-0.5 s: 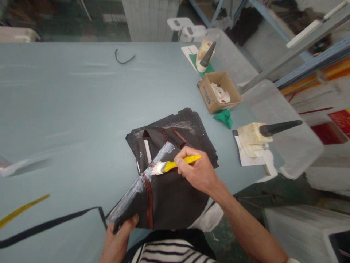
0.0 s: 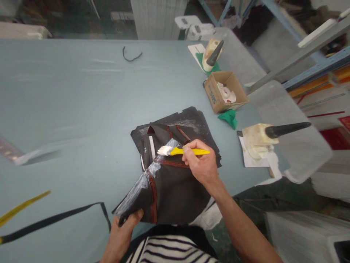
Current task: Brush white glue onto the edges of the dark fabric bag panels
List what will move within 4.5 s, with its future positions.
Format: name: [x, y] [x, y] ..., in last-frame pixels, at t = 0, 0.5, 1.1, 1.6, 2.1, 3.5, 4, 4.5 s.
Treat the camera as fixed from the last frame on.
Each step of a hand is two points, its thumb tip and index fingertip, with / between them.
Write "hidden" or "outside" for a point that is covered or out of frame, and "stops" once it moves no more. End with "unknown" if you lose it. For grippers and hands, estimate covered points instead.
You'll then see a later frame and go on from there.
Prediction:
yellow-handled glue brush: [182, 151] [177, 153] [175, 157] [169, 173] [195, 150] hidden [50, 239] outside
dark bag panel with brown trim and white lining: [171, 191] [173, 194] [174, 197] [173, 200] [174, 204] outside hidden outside
right hand: [181, 150]/[182, 157] [176, 151]/[179, 158] [174, 155]/[178, 161] [171, 162]/[176, 168] [199, 147]/[200, 152] unknown

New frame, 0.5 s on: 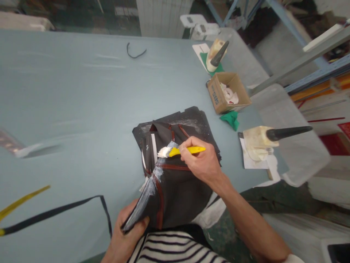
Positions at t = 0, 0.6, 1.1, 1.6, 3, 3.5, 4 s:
yellow-handled glue brush: [180, 151] [179, 155] [172, 171] [198, 149] hidden [55, 230] outside
dark bag panel with brown trim and white lining: [174, 191] [175, 194] [174, 198] [175, 201] outside hidden outside
left hand: [148, 214]/[146, 216] [148, 220]/[149, 219] [149, 221]/[151, 220] [148, 235]/[146, 234] unknown
right hand: [180, 149]/[182, 156] [178, 153]/[181, 159] [174, 160]/[178, 166] [203, 146]/[203, 151] unknown

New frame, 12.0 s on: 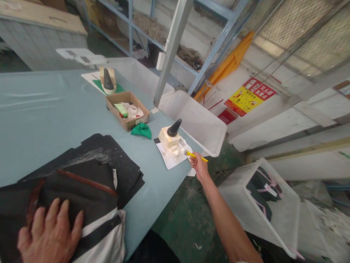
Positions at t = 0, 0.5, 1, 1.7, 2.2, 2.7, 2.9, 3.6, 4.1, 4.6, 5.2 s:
yellow-handled glue brush: [194, 156] [189, 154] [182, 152] [183, 154] [184, 153] [189, 156] [190, 157] [186, 169] [149, 176] [88, 195] [39, 222]
dark bag panel with brown trim and white lining: [68, 216] [68, 216] [68, 216] [68, 216] [68, 216] [68, 216] [68, 216] [73, 242] [81, 241] [81, 247] [62, 262]
right hand: [194, 153]/[192, 154] [189, 152]/[187, 152] [179, 154]/[176, 153] [184, 155]/[178, 156] [181, 153]/[180, 153] [186, 155]/[186, 155] [187, 157]/[187, 156] [185, 169]/[186, 167] [151, 176]/[151, 174] [92, 190]/[96, 191] [40, 215]/[55, 213]

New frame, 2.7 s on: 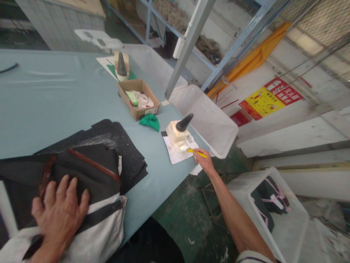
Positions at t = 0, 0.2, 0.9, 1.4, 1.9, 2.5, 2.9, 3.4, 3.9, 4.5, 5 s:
yellow-handled glue brush: [196, 153] [197, 154] [192, 166] [153, 167] [93, 177] [45, 195] outside outside outside [36, 180] [61, 174]
dark bag panel with brown trim and white lining: [74, 199] [74, 199] [59, 225] [64, 226] [46, 234] outside outside outside outside outside [16, 237]
left hand: [87, 191]/[71, 174] [87, 190]/[71, 175] [38, 183]/outside [16, 179]/outside [16, 189]/[6, 200] outside outside outside outside outside outside
right hand: [193, 152]/[193, 151] [194, 154]/[194, 153] [191, 166]/[191, 163] [155, 168]/[156, 165] [96, 172]/[101, 174] [46, 189]/[61, 189] outside/[15, 198] outside outside [34, 173]/[43, 176] [64, 167]/[68, 170]

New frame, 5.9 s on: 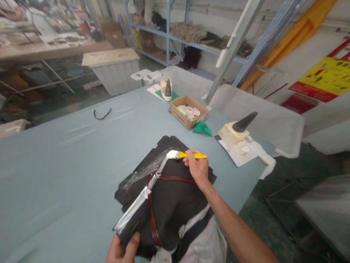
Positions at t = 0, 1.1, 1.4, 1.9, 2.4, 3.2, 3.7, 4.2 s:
yellow-handled glue brush: [186, 155] [188, 165] [184, 169] [167, 186] [144, 222] [155, 201] [144, 221] [129, 237]
dark bag panel with brown trim and white lining: [170, 212] [173, 216] [173, 217] [170, 218] [176, 215] [165, 231] [163, 234] [166, 225]
left hand: [137, 229]/[132, 222] [136, 223]/[130, 215] [136, 223]/[131, 215] [138, 223]/[133, 213] [138, 221]/[136, 214] [139, 219]/[141, 214] [140, 221]/[140, 222] [142, 223]/[142, 222]
right hand: [189, 150]/[186, 154] [188, 161]/[185, 166] [183, 165]/[180, 170] [170, 177]/[168, 184] [142, 211]/[144, 223] [156, 193]/[157, 198] [142, 212]/[142, 218] [130, 225]/[131, 239]

